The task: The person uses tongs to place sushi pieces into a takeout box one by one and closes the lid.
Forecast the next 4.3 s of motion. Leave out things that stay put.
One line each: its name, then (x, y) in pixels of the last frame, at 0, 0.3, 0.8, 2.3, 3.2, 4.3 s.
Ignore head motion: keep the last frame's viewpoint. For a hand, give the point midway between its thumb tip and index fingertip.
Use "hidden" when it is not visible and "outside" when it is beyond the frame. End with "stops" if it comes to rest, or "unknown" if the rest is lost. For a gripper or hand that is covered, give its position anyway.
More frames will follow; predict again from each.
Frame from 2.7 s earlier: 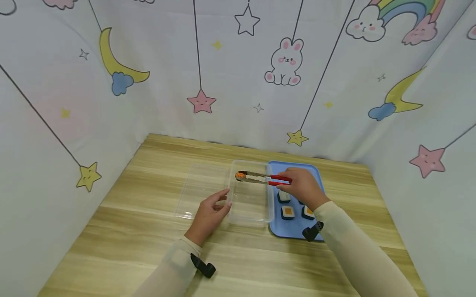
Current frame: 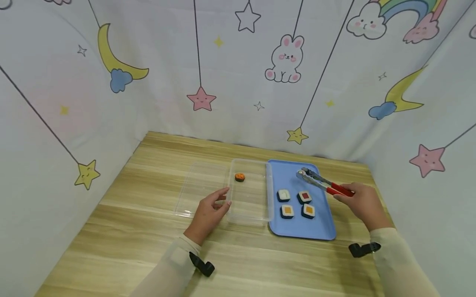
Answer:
red-handled metal tongs: (326, 185) (313, 178) (281, 179) (311, 193) (310, 204) (274, 186)
small round white sushi roll: (301, 173) (284, 165) (252, 174) (249, 178) stops
square sushi with pale center: (283, 195) (283, 195) (283, 195) (283, 195) (283, 194) (246, 178)
right hand: (330, 192) (318, 186) (284, 185) (313, 199) (314, 210) (277, 191)

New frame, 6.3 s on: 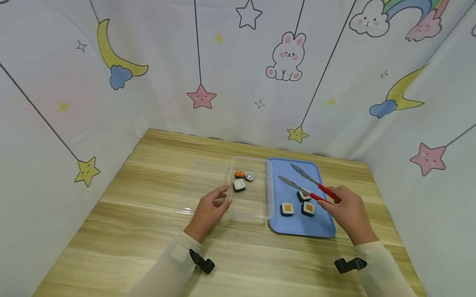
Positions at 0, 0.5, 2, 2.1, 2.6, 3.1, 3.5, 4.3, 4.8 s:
red-handled metal tongs: (313, 190) (330, 207) (282, 187) (281, 188) (276, 187) (281, 183) (309, 191) (317, 226) (321, 214)
square sushi with red center: (303, 195) (304, 194) (253, 179) (252, 179) (252, 182) (254, 187) stops
square sushi with orange center: (287, 209) (287, 209) (287, 209) (287, 209) (287, 209) (287, 209) (287, 209) (287, 208) (289, 194)
right hand: (315, 196) (334, 214) (285, 193) (283, 193) (279, 193) (284, 189) (312, 198) (321, 232) (324, 220)

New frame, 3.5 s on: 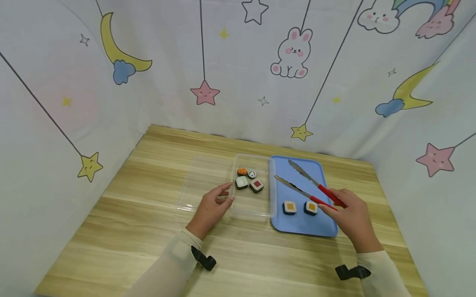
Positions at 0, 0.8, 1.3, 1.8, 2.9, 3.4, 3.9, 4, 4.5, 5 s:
red-handled metal tongs: (313, 191) (320, 225) (324, 214) (291, 198) (267, 195) (275, 191) (328, 208) (336, 214) (340, 228) (337, 217)
square sushi with orange center: (289, 207) (290, 207) (292, 193) (258, 186) (240, 197) stops
square sushi with yellow-orange center: (311, 208) (311, 208) (311, 208) (311, 208) (311, 208) (311, 208) (311, 208) (311, 208) (313, 208) (308, 195)
right hand: (315, 198) (324, 232) (327, 220) (295, 203) (271, 198) (280, 195) (330, 213) (337, 219) (343, 236) (340, 224)

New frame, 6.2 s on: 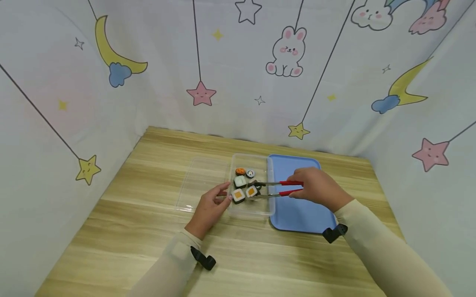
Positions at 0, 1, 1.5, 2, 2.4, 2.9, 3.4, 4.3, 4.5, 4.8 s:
red-handled metal tongs: (278, 188) (297, 179) (351, 200) (348, 204) stops
square sushi with yellow-orange center: (252, 192) (262, 198) stops
left hand: (228, 189) (228, 189) (228, 189) (228, 188) (222, 185) (192, 174) (193, 176) (191, 179) (187, 177) (182, 171)
right hand: (283, 191) (302, 184) (346, 207) (344, 212) (342, 195) (211, 201) (201, 200) (210, 192) (209, 191) (207, 184)

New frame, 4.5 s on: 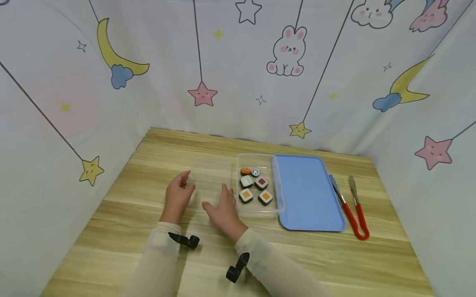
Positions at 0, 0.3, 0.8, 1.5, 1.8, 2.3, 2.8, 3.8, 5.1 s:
clear plastic lid: (209, 183) (205, 174) (218, 155) (248, 155) (256, 171) (257, 178) stops
left hand: (189, 177) (184, 171) (196, 162) (224, 154) (237, 162) (237, 171) (237, 171) (236, 167) (251, 160)
right hand: (211, 191) (209, 184) (234, 166) (273, 157) (272, 162) (272, 168) (274, 171) (274, 170) (259, 159)

